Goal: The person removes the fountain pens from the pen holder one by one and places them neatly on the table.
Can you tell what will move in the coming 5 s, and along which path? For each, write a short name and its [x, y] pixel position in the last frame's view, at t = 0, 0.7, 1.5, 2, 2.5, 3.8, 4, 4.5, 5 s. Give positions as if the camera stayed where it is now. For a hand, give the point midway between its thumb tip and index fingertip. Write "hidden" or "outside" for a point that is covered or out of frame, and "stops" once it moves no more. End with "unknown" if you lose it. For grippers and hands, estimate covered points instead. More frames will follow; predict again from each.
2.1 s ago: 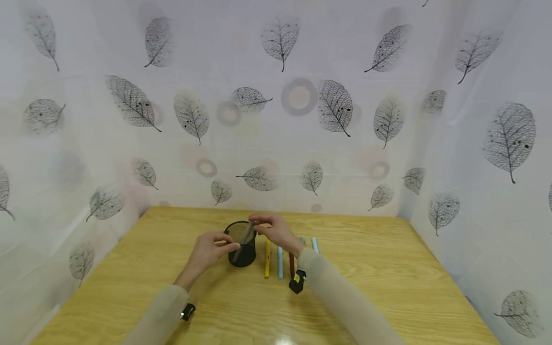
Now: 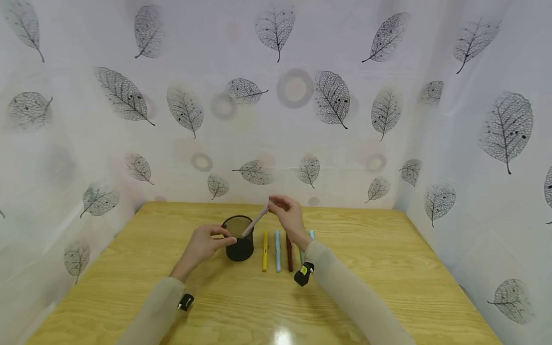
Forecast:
pale pink fountain pen: [255, 220] [271, 223] [285, 229] [294, 236] [305, 237] [319, 244] [320, 245] [325, 245] [328, 249]
right hand: [268, 201] [277, 202] [283, 209] [286, 215] [298, 217] [313, 225] [315, 226] [320, 228] [323, 235]

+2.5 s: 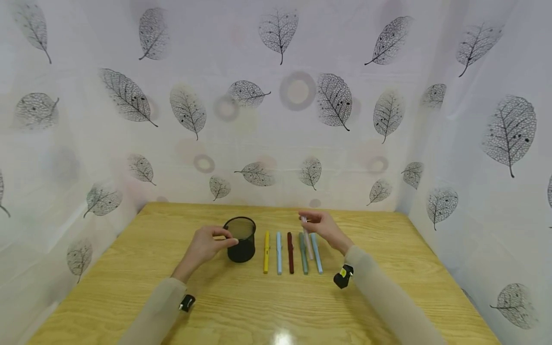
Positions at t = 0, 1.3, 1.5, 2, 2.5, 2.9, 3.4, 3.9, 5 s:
pale pink fountain pen: [307, 239] [321, 246] [322, 247] [327, 247] [330, 251] stops
right hand: [299, 219] [315, 227] [316, 228] [322, 230] [324, 236] [323, 238] [323, 238] [325, 230] [306, 228]

